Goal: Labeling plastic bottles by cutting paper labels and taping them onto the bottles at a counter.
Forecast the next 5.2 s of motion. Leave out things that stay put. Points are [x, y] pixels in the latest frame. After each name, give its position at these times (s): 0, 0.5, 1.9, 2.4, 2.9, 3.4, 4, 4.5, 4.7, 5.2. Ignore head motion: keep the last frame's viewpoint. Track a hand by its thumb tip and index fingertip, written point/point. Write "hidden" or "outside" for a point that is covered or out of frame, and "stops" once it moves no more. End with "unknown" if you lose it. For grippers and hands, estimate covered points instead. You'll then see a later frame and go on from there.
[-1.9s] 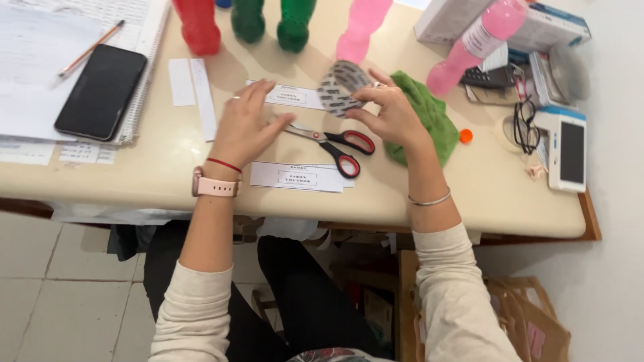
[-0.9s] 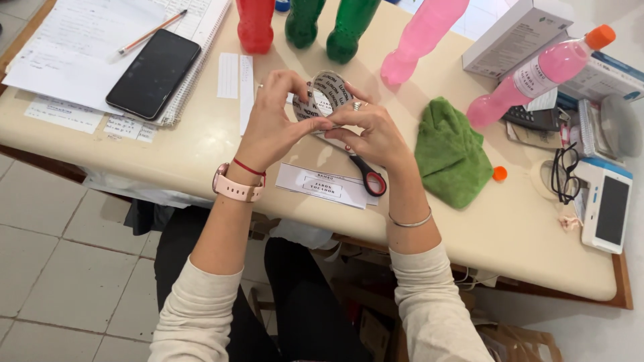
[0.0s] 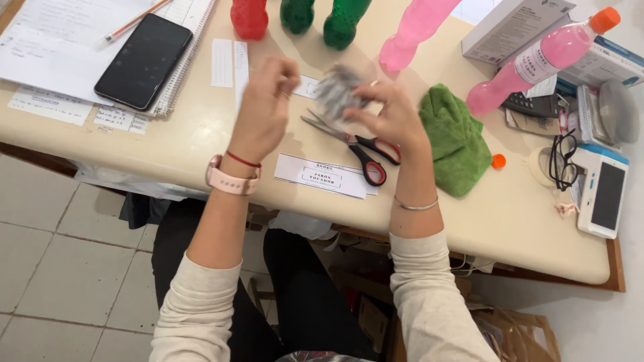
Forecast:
roll of clear tape with printed core: [340, 94] [342, 103] [428, 104] [426, 98] [421, 98] [410, 95] [367, 77] [340, 96] stops
red and black scissors: [354, 142] [354, 142] [354, 142] [354, 142] [354, 142] [354, 142] [354, 142] [359, 143] [361, 146] [363, 64]
white printed paper label: [307, 87] [307, 87] [307, 87] [307, 87] [307, 87] [307, 87] [287, 69] [267, 73] [264, 75] [257, 84]
left hand: [289, 81]/[295, 81] [329, 92]/[327, 74] [278, 59]/[283, 56] [274, 62]/[279, 60] [271, 64]/[276, 63] [275, 69]/[278, 63] [240, 57]/[201, 19] [226, 64]/[155, 8] [229, 72]/[172, 12] [223, 81]/[215, 57]
right hand: [346, 117]/[350, 104] [353, 126]/[353, 119] [408, 100]/[412, 105] [405, 95]/[409, 101] [399, 92]/[403, 97] [390, 92]/[392, 94] [347, 100]/[358, 90] [377, 173]/[377, 136] [389, 174]/[377, 146] [410, 87]/[384, 46]

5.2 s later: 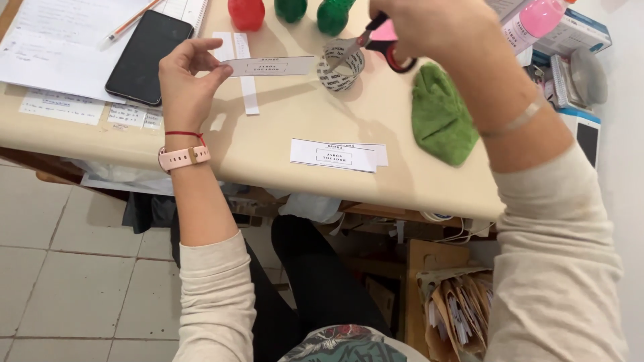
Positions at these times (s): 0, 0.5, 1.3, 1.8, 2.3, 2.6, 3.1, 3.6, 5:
red and black scissors: [366, 39] [339, 43] [370, 40] [415, 63] [417, 55] stops
white printed paper label: [267, 66] [273, 69] [249, 42] [253, 45] [274, 52] [260, 39] [244, 56] [315, 60] [323, 56]
pink bottle with orange cap: [383, 30] [383, 30] [383, 30] [383, 30] [412, 5] outside [333, 43] stops
left hand: [230, 68]/[222, 44] [238, 74]/[236, 61] [206, 56]/[195, 42] [200, 44]/[189, 38] [223, 44]/[214, 38] [201, 40]/[185, 31] [231, 54]/[220, 44] [270, 51]/[261, 40] [308, 33]/outside
right hand: [407, 59]/[380, 23] [373, 20]/[361, 23] [387, 29]/[376, 21] [401, 86]/[400, 58] outside outside [314, 70]/[343, 30] [347, 96]/[359, 58] [360, 44]/[363, 50]

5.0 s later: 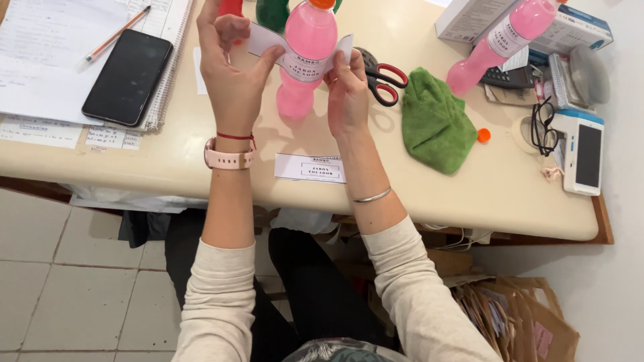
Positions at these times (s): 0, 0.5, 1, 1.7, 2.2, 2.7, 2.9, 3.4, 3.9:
pink bottle with orange cap: [307, 55] [307, 58] [303, 51] [309, 51] [301, 52] stops
left hand: [283, 46]/outside [287, 51]/outside [288, 54]/outside [291, 58]/outside [252, 49]/outside [242, 34]/outside [256, 26]/outside [284, 24]/outside [268, 17]/[291, 19]
right hand: [339, 54]/[343, 60] [334, 49]/[339, 35] [331, 44]/[318, 39] [298, 66]/[285, 37] [297, 12]/outside [292, 14]/[291, 1] [295, 18]/[292, 6] [293, 21]/[286, 6] [293, 23]/[285, 5]

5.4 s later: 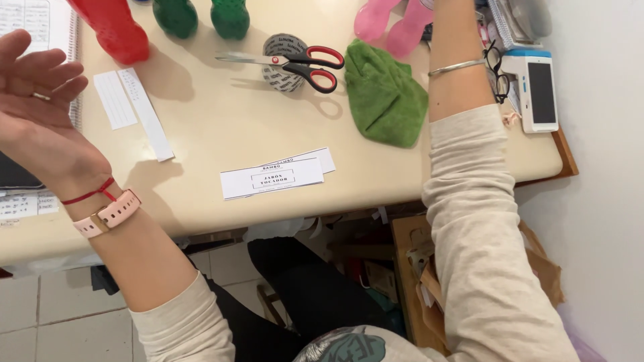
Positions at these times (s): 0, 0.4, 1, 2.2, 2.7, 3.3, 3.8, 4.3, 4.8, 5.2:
roll of clear tape with printed core: [285, 62] [285, 62] [285, 62] [285, 62] [285, 62] [285, 62] [285, 62] [285, 62] [288, 56] [252, 91]
red and black scissors: [284, 62] [284, 62] [284, 62] [284, 62] [284, 62] [284, 62] [281, 77] [325, 49] [367, 72] [367, 72]
white printed paper label: [272, 179] [272, 179] [277, 178] [249, 129] [258, 129] [244, 126] [232, 113] stops
white printed paper label: hidden hidden hidden [249, 149] [256, 155] [255, 154] [260, 152] [267, 156] [257, 157] [257, 157]
left hand: outside/[30, 37] [153, 86]/[152, 80] [253, 198]/[235, 175] [214, 128]/[210, 135] [220, 130]/[213, 139] [203, 120]/[196, 128] [242, 137]/[234, 132] [269, 157]/[239, 125] [256, 147]/[246, 141] [200, 93]/[220, 86]

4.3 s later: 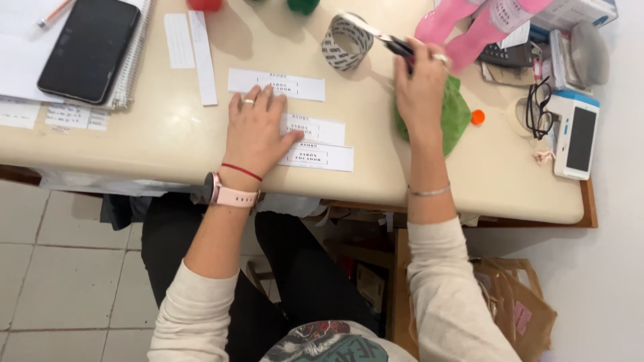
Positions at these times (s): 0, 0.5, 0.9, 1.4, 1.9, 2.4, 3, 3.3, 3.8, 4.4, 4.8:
roll of clear tape with printed core: [347, 41] [346, 42] [310, 61] [311, 65] [304, 66] [303, 60] [300, 67] [299, 64] [300, 63] [296, 62] [290, 51]
red and black scissors: [387, 41] [423, 73] stops
left hand: [303, 134]/[283, 96] [293, 121]/[285, 113] [263, 53]/[278, 53] [290, 73]/[283, 53] [286, 82]/[283, 72] [283, 78]/[271, 66] [268, 79]/[266, 83] [269, 79]/[268, 78] [273, 72]/[270, 74] [272, 73]/[270, 79] [282, 72]/[273, 60]
right hand: [400, 58]/[407, 42] [342, 66]/[352, 46] [329, 73]/[327, 69] [292, 91]/[294, 86] [287, 95]/[288, 88] [288, 91]/[289, 83] [289, 98]/[291, 93] [290, 95]/[291, 88] [290, 94]/[290, 87] [291, 92]/[289, 83] [289, 86]/[286, 76]

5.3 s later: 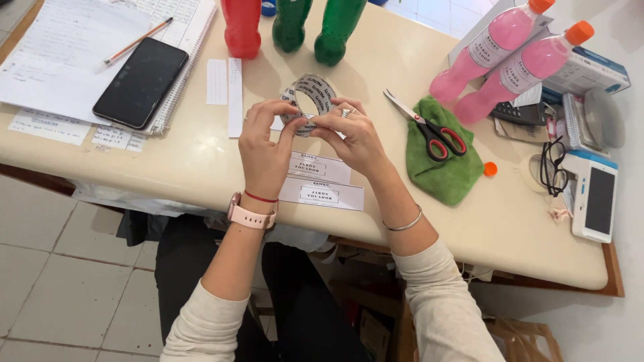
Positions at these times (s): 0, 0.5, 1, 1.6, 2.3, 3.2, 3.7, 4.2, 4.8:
roll of clear tape with printed core: [308, 104] [310, 109] [320, 108] [343, 123] [379, 132] [382, 129] [380, 135] [378, 127] [371, 126]
left hand: [303, 116]/[296, 114] [298, 114]/[296, 114] [310, 130]/[307, 131] [292, 108]/[275, 99] [255, 102]/[256, 105] [238, 86]/[238, 91] [215, 76]/[212, 84] [203, 71]/[202, 79] [197, 71]/[193, 81]
right hand: [311, 131]/[307, 121] [312, 134]/[311, 127] [322, 128]/[321, 121] [331, 135]/[340, 124] [366, 124]/[369, 125] [370, 113]/[372, 112] [383, 123]/[379, 107] [385, 117]/[385, 104] [367, 116]/[377, 102]

